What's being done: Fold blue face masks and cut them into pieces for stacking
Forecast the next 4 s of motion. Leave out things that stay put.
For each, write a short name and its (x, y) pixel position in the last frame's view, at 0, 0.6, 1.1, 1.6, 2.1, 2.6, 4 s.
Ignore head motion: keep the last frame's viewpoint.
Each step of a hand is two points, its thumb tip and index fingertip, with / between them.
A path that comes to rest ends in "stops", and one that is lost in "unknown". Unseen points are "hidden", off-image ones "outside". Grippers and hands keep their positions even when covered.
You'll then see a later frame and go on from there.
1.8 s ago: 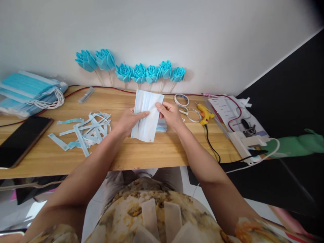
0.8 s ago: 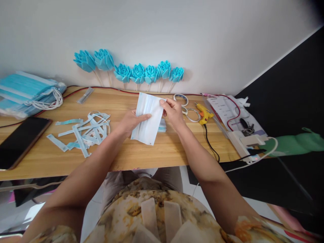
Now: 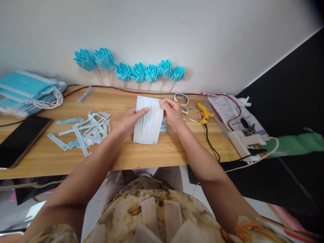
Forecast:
trimmed pale blue face mask: (149, 119) (146, 123) (140, 116) (136, 112) (147, 122) (152, 119) (148, 120)
left hand: (150, 108)/(151, 112) (150, 108)/(147, 109) (138, 99)/(136, 102) (132, 94)/(130, 97) (149, 106)/(147, 108) (149, 110)/(148, 110) (149, 107)/(148, 109)
right hand: (159, 99)/(165, 110) (154, 104)/(160, 115) (149, 109)/(154, 119) (146, 115)/(157, 122) (153, 105)/(158, 114) (159, 99)/(165, 110) (156, 102)/(159, 110)

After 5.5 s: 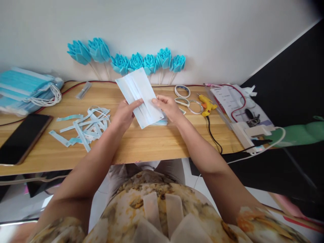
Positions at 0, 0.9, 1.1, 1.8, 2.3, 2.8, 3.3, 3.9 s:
trimmed pale blue face mask: (140, 98) (145, 102) (151, 106) (150, 102) (149, 110) (157, 109) (151, 92) (152, 87)
left hand: (144, 98)/(143, 96) (148, 100)/(145, 99) (155, 108)/(152, 106) (143, 97)/(143, 103) (143, 98)/(141, 104) (156, 111)/(152, 110) (134, 90)/(132, 96) (123, 83)/(138, 85)
right hand: (152, 99)/(155, 106) (157, 95)/(155, 103) (155, 95)/(155, 99) (159, 90)/(162, 100) (158, 92)/(158, 81) (167, 86)/(165, 91) (176, 79)/(173, 89) (177, 81)/(178, 96)

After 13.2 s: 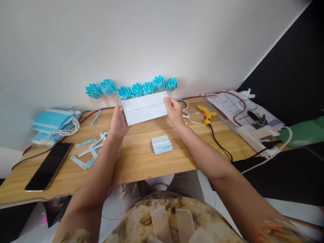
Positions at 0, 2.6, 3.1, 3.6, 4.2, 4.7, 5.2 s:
trimmed pale blue face mask: (145, 108) (137, 113) (137, 113) (140, 114) (147, 118) (146, 113) (149, 115)
left hand: (120, 100)/(134, 104) (139, 111)/(137, 110) (138, 110)/(138, 110) (142, 113)/(141, 112) (148, 118)/(146, 118) (130, 107)/(130, 111) (134, 107)/(137, 108)

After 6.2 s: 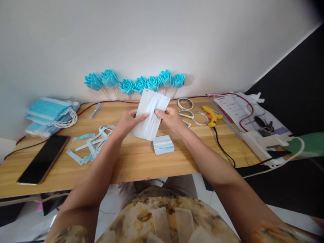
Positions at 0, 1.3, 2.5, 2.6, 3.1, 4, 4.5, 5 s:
trimmed pale blue face mask: (150, 114) (150, 118) (151, 110) (150, 108) (147, 105) (145, 97) (144, 99) (149, 107)
left hand: (149, 114)/(146, 116) (151, 121)/(147, 115) (133, 102)/(126, 112) (133, 102)/(125, 112) (128, 99)/(127, 102) (137, 104)/(135, 110) (134, 101)/(134, 108) (132, 100)/(135, 107)
right hand: (154, 111)/(158, 117) (157, 106)/(156, 114) (171, 98)/(175, 110) (172, 97)/(175, 109) (166, 99)/(165, 107) (161, 103)/(160, 107) (164, 100)/(164, 104) (165, 101)/(164, 103)

